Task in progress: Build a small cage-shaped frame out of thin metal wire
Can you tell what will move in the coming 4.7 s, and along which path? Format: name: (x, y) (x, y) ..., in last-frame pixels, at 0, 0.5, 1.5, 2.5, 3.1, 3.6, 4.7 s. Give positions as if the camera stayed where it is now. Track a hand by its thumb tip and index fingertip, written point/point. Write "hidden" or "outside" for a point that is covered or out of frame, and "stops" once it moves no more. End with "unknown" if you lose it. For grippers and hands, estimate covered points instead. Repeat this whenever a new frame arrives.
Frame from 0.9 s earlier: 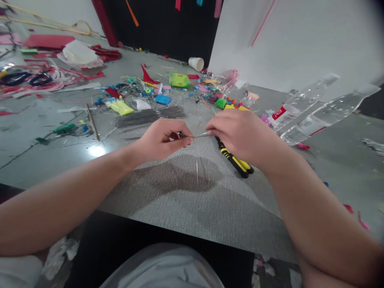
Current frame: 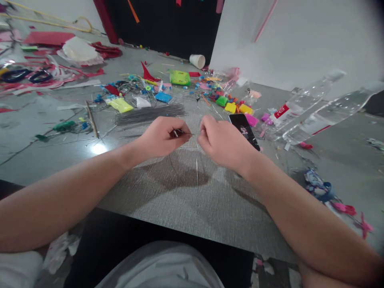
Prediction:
small wire cage frame with twisted stem: (192, 134) (191, 131) (190, 133) (189, 137) (190, 132) (187, 131) (175, 113)
left hand: (188, 138)/(189, 140) (190, 135)/(187, 140) (187, 135)/(187, 141) (187, 137)/(183, 144) (182, 138)/(188, 137) (182, 136)/(186, 137) (183, 121)/(179, 95)
right hand: (202, 134)/(202, 132) (202, 131)/(198, 137) (206, 133)/(204, 139) (206, 138)/(208, 144) (203, 134)/(208, 136) (205, 136)/(212, 143) (210, 127)/(208, 127)

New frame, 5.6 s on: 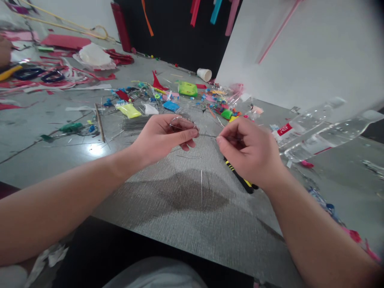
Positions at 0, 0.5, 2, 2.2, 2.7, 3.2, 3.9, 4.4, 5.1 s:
small wire cage frame with twisted stem: (191, 130) (192, 131) (197, 142) (198, 144) (200, 145) (201, 140) (199, 142) (196, 138) (195, 133)
left hand: (199, 133)/(196, 133) (199, 134)/(195, 133) (201, 150)/(202, 140) (201, 153)/(204, 143) (203, 151)/(203, 149) (202, 142)/(199, 146) (203, 151)/(199, 142) (197, 143)/(198, 140) (194, 140)/(193, 136)
right hand: (221, 141)/(224, 142) (217, 142)/(222, 143) (218, 146)/(222, 156) (217, 147)/(221, 158) (212, 145)/(218, 160) (222, 148)/(217, 149) (223, 146)/(224, 148) (218, 144)/(220, 146) (225, 139)/(225, 143)

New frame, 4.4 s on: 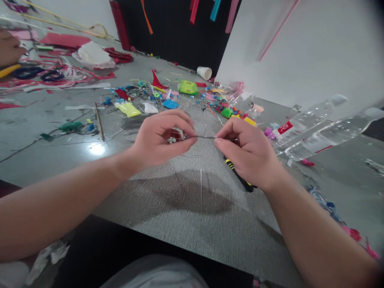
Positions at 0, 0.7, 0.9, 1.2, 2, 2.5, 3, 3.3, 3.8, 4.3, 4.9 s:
small wire cage frame with twisted stem: (194, 136) (194, 131) (194, 130) (195, 132) (188, 134) (192, 126) (192, 127) (192, 127) (193, 131) (192, 133) (186, 131)
left hand: (196, 141)/(197, 138) (193, 138)/(192, 134) (192, 137)/(191, 132) (192, 138)/(193, 134) (197, 143)/(195, 133) (195, 129)/(195, 116) (191, 132)/(192, 117) (192, 133)/(192, 120) (193, 134)/(193, 124) (193, 138)/(189, 126) (194, 139)/(189, 126)
right hand: (217, 141)/(219, 144) (224, 136)/(224, 141) (229, 133)/(229, 138) (226, 136)/(228, 141) (219, 138)/(224, 143) (222, 136)/(226, 140) (222, 133)/(227, 138) (219, 132)/(224, 137) (223, 137)/(226, 140) (220, 142)/(224, 142) (216, 141)/(221, 144)

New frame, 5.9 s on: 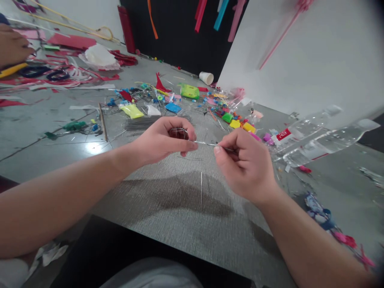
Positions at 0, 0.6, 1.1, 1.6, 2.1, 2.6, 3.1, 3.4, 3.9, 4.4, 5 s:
small wire cage frame with twisted stem: (189, 138) (186, 139) (187, 136) (195, 143) (196, 151) (193, 154) (196, 150) (197, 148) (197, 145) (198, 142) (198, 135)
left hand: (199, 149)/(192, 140) (196, 152)/(189, 144) (196, 147)/(188, 141) (195, 145)/(193, 141) (196, 153)/(195, 152) (192, 158)/(196, 154) (195, 153)/(195, 150) (195, 151)/(194, 150) (198, 150)/(196, 151) (198, 144)/(196, 141) (194, 133)/(193, 126)
right hand: (217, 151)/(225, 155) (217, 158)/(224, 162) (221, 150)/(229, 155) (220, 153)/(226, 155) (220, 155)/(225, 156) (220, 152)/(224, 153) (213, 148)/(224, 151) (214, 150)/(220, 154) (211, 139)/(217, 143) (210, 147)/(210, 154) (214, 144)/(211, 147)

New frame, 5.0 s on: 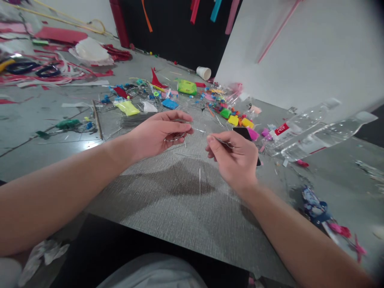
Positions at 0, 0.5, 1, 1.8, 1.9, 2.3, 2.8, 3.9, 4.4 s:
small wire cage frame with twisted stem: (194, 130) (193, 132) (189, 124) (189, 136) (191, 138) (199, 163) (206, 171) (207, 172) (212, 179)
left hand: (190, 128)/(189, 121) (193, 134)/(194, 127) (190, 129)/(193, 120) (193, 141)/(192, 137) (195, 145)/(195, 141) (201, 170)/(203, 163) (201, 173)/(210, 171) (208, 177)/(203, 179) (202, 178)/(212, 182)
right hand: (210, 139)/(208, 143) (206, 141)/(205, 145) (213, 135)/(212, 139) (209, 145)/(210, 149) (209, 149)/(210, 151) (216, 177)/(217, 178) (220, 185)/(219, 179) (223, 189)/(225, 190) (219, 185)/(226, 190)

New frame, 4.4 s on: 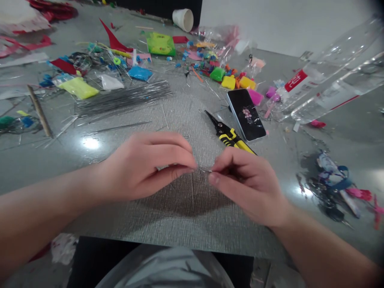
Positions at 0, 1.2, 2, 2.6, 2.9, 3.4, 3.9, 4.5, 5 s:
small wire cage frame with twisted stem: (199, 169) (189, 156) (189, 159) (189, 160) (188, 155) (187, 157) (189, 156) (188, 158) (193, 162)
left hand: (185, 170)/(197, 175) (191, 164)/(187, 160) (189, 163)/(184, 161) (192, 165)/(185, 164) (188, 158)/(186, 161) (189, 160)/(186, 163) (189, 157)/(185, 168) (185, 161)/(186, 163) (181, 164)/(189, 167)
right hand: (208, 176)/(219, 181) (214, 162)/(212, 168) (216, 157)/(213, 168) (215, 164)/(213, 170) (218, 163)/(210, 167) (220, 165)/(214, 170) (215, 166)/(206, 171) (214, 164)/(204, 167) (212, 158)/(207, 166)

